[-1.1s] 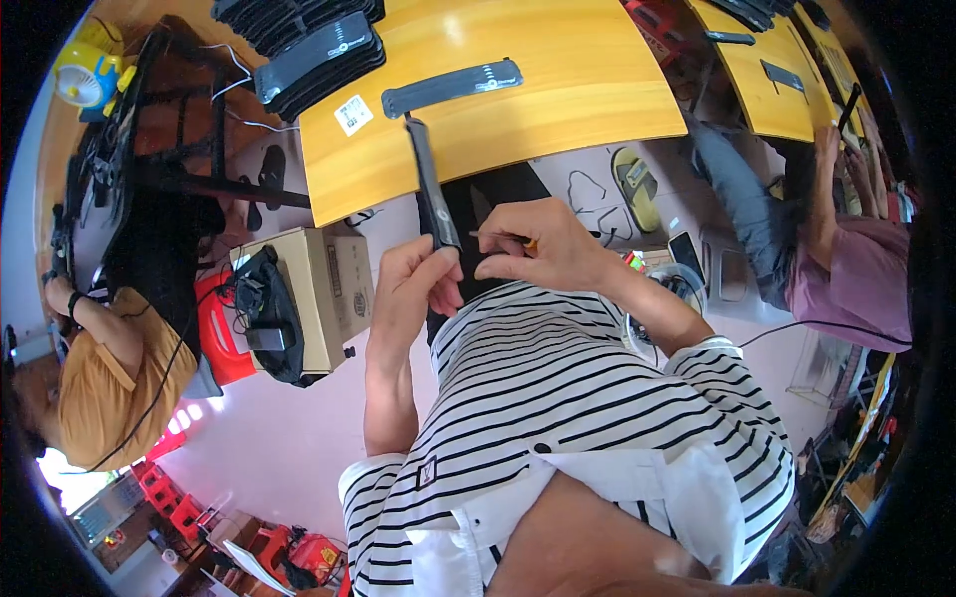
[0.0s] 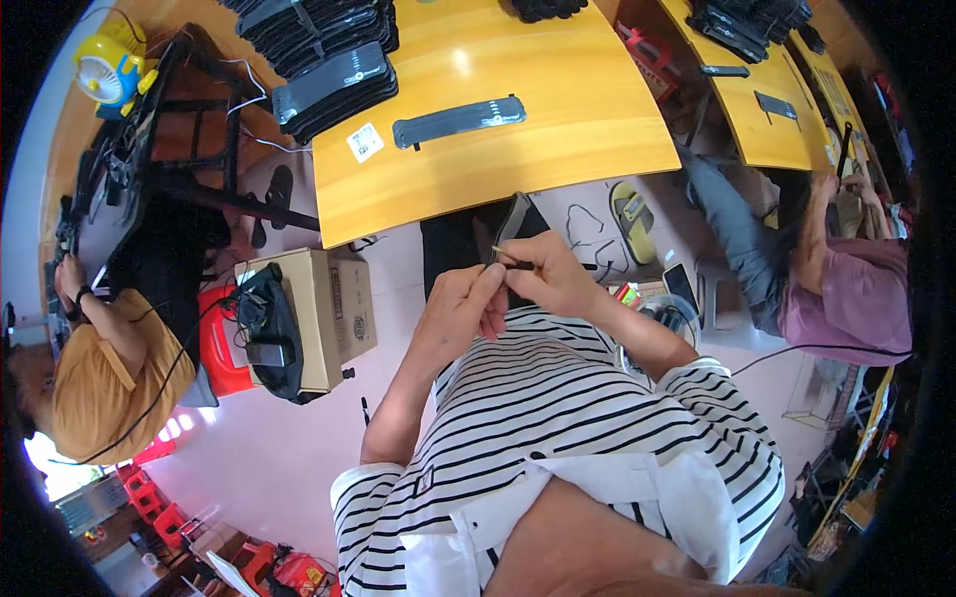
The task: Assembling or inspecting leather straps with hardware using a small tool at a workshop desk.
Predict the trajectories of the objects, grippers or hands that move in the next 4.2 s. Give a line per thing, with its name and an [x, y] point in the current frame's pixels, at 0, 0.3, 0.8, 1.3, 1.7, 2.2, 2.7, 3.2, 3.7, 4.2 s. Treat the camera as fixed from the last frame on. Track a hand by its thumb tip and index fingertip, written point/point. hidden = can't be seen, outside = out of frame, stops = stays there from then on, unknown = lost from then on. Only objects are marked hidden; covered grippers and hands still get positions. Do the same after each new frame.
black strap with white logo: [509, 227] [509, 239] [336, 281] [363, 186] [355, 186] stops
black strap with white logo: [514, 225] [515, 224] [690, 164] [611, 158] [463, 192] [462, 194] [460, 144] [461, 128] stops
small yellow-handled tool: [520, 266] [555, 273] [706, 188] [694, 182] [631, 191] [560, 203] [566, 141] [555, 127] stops
left hand: [497, 268]/[499, 307] [482, 269]/[475, 317] [296, 347]/[315, 378] [362, 233]/[406, 234] [470, 220]/[515, 227] [460, 190]/[479, 188] [398, 172]/[400, 166] [404, 146]/[402, 148] stops
right hand: [509, 278]/[520, 282] [548, 213]/[559, 241] [718, 151]/[718, 168] [677, 169]/[666, 160] [579, 239]/[560, 227] [538, 210]/[538, 209] [538, 146]/[543, 149] [530, 132]/[538, 136] stops

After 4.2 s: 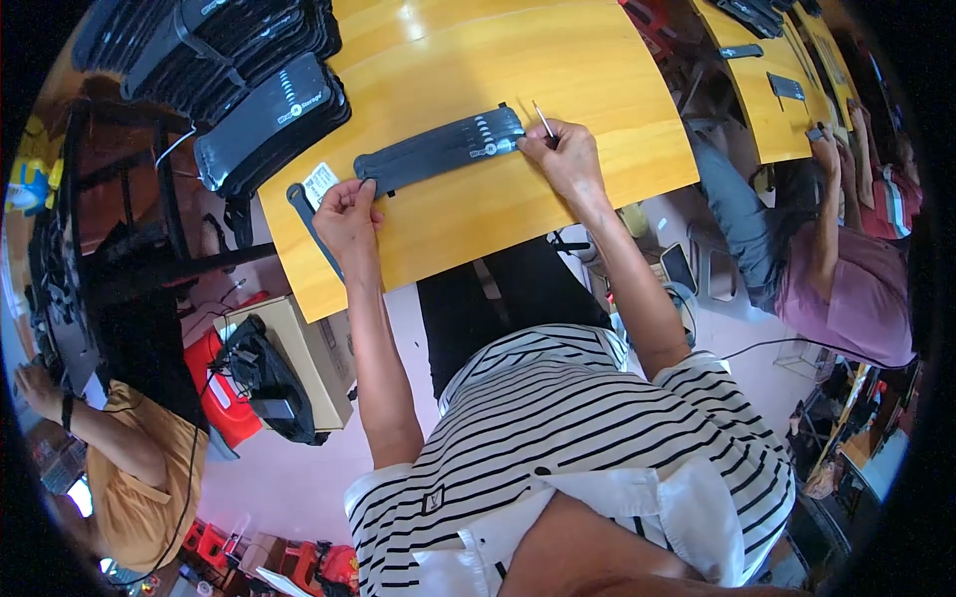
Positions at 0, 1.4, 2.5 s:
black strap with white logo: [317, 236] [317, 236] [341, 274]
small yellow-handled tool: [550, 137] [537, 129] [502, 288]
left hand: [370, 181]/[365, 183] [370, 176]/[360, 185] [388, 280]/[379, 284]
right hand: [524, 142]/[532, 147] [528, 134]/[532, 136] [484, 300]/[484, 289]

